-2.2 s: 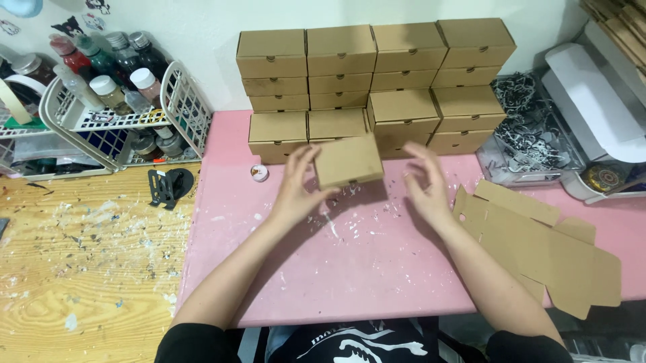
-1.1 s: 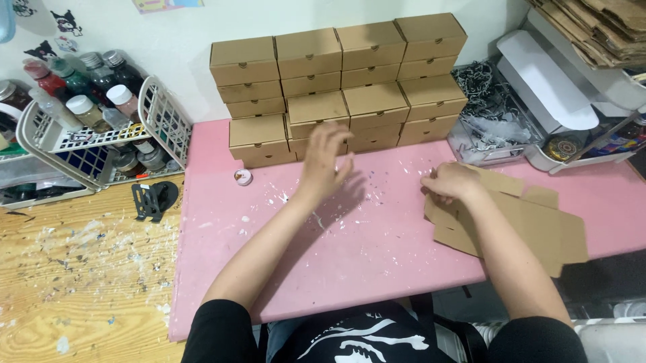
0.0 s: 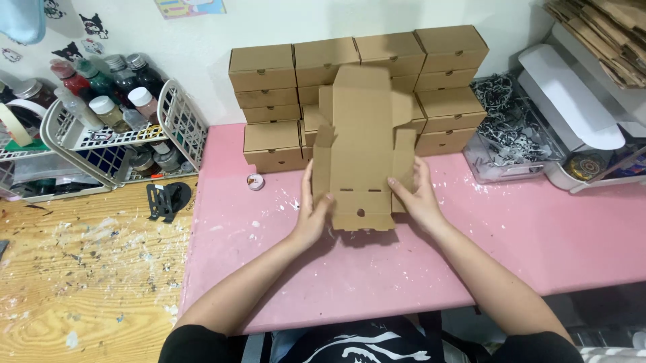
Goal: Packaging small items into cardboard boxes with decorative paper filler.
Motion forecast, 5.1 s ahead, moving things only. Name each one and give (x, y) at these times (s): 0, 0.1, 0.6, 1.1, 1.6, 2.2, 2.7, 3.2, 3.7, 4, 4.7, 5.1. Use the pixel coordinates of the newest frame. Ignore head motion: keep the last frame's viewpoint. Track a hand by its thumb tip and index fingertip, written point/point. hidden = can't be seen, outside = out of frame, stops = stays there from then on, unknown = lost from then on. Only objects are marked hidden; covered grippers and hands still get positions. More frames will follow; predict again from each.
brown cardboard box: (362, 161) (362, 165) (360, 183) (363, 186) (362, 201) (363, 206) (367, 203) (366, 203) (368, 200) (374, 200) (384, 192) (384, 192)
left hand: (330, 197)/(312, 161) (341, 210)/(316, 164) (347, 216)/(323, 167) (341, 207)/(324, 178) (353, 230)/(342, 185) (336, 275)/(350, 188) (352, 228)/(344, 193) (350, 225)/(346, 223) (351, 223)/(350, 201) (356, 219)/(352, 191) (508, 145)/(518, 104) (517, 123)/(520, 110)
right hand: (391, 178)/(414, 150) (389, 182)/(402, 155) (390, 199)/(398, 160) (410, 216)/(399, 171) (376, 223)/(387, 169) (370, 234)/(368, 188) (383, 206)/(379, 179) (375, 236)/(384, 230) (493, 143)/(491, 142) (496, 166)/(515, 133) (538, 128)/(547, 112) (507, 147)/(521, 119)

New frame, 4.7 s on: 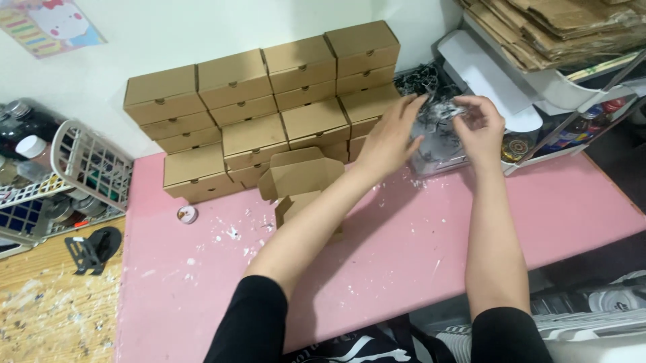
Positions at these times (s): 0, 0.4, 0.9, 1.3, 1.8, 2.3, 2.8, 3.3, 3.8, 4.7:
brown cardboard box: (303, 202) (303, 202) (303, 202) (303, 202) (306, 227) (309, 228) (312, 219) (313, 218) (311, 218) (291, 231)
bunch of shredded paper filler: (442, 111) (441, 110) (339, 105) (306, 180) (311, 221) (316, 222) (322, 230) (323, 227) (322, 227) (293, 239)
small clear plastic bag: hidden hidden hidden hidden hidden hidden hidden hidden (428, 152) (303, 209)
left hand: (424, 138)/(424, 97) (436, 112)/(437, 99) (334, 105)/(341, 104) (301, 181)/(308, 165) (296, 224)/(301, 206) (308, 229)/(306, 213) (326, 250)/(319, 234) (326, 250)/(317, 236) (326, 243)/(321, 226) (277, 201)/(267, 163)
right hand: (455, 115)/(459, 98) (431, 137)/(439, 108) (459, 115)/(463, 111) (355, 175)/(358, 125) (331, 218)/(324, 207) (339, 218)/(322, 212) (362, 196)/(354, 183) (419, 164)/(430, 145) (429, 147)/(429, 140) (318, 186)/(318, 181)

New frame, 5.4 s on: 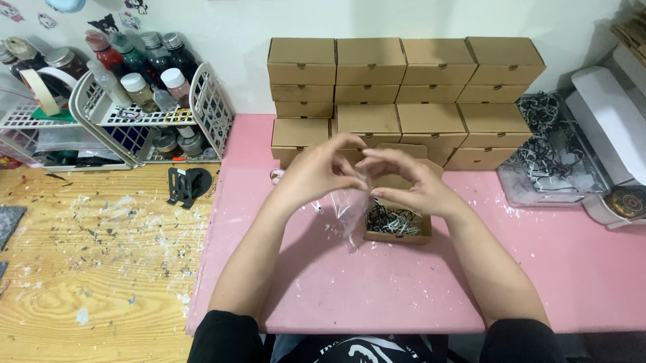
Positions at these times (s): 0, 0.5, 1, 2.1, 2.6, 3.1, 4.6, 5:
small clear plastic bag: (349, 212) (345, 217) (344, 221) (334, 142) (296, 109) (306, 132) (378, 225) (396, 187)
small round pink container: (276, 176) (276, 176) (276, 176) (276, 176) (284, 174) (333, 181) (381, 217) (399, 192)
left hand: (361, 184)/(363, 145) (371, 202)/(358, 161) (373, 211)/(362, 167) (320, 141)/(312, 138) (287, 122)/(280, 114) (294, 131)/(288, 125) (379, 204)/(382, 199) (385, 179)/(380, 175)
right hand: (374, 194)/(366, 152) (376, 194)/(371, 180) (378, 201)/(373, 184) (347, 219)/(342, 205) (278, 185)/(296, 171) (335, 194)/(330, 172) (398, 199)/(388, 194) (410, 202)/(403, 193)

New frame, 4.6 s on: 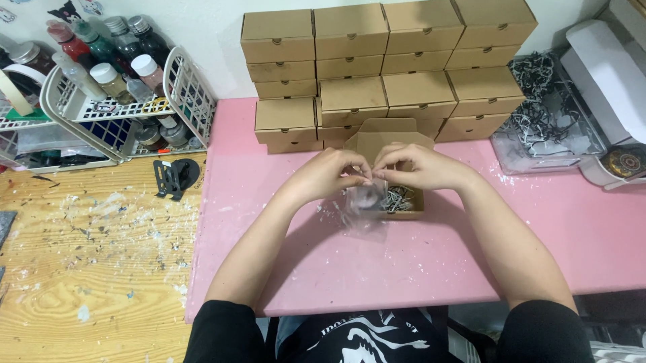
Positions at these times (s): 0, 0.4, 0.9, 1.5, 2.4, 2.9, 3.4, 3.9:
brown cardboard box: (392, 194) (392, 194) (392, 194) (384, 186) (387, 185) (381, 174) (376, 172) (375, 172)
bunch of shredded paper filler: (397, 201) (397, 201) (397, 201) (397, 201) (380, 196) (374, 177) (367, 176) hidden
small clear plastic bag: (365, 207) (382, 166) (391, 174) (377, 191) (378, 193) (373, 176) (367, 175) hidden
small round pink container: (367, 199) (385, 170) (402, 178) (389, 189) (389, 194) (383, 178) (376, 175) hidden
left hand: (365, 185)/(368, 180) (369, 158)/(364, 155) (348, 168)/(342, 149) (364, 209)/(354, 162) (375, 220)/(353, 165) (368, 201)/(343, 155) (362, 198)/(339, 153) (361, 188)/(338, 153)
right hand: (384, 178)/(374, 174) (398, 181)/(390, 172) (407, 170)/(402, 156) (391, 184)/(389, 173) (412, 172)/(418, 160) (405, 176)/(409, 150) (390, 186)/(397, 153) (391, 186)/(397, 153)

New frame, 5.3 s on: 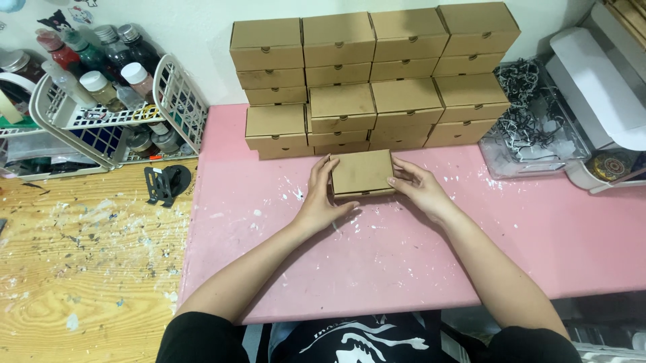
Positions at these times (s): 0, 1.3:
brown cardboard box: (362, 174) (277, 108)
left hand: (354, 205)/(336, 158) (264, 127)/(247, 108)
right hand: (390, 181)/(390, 157) (467, 106)/(512, 87)

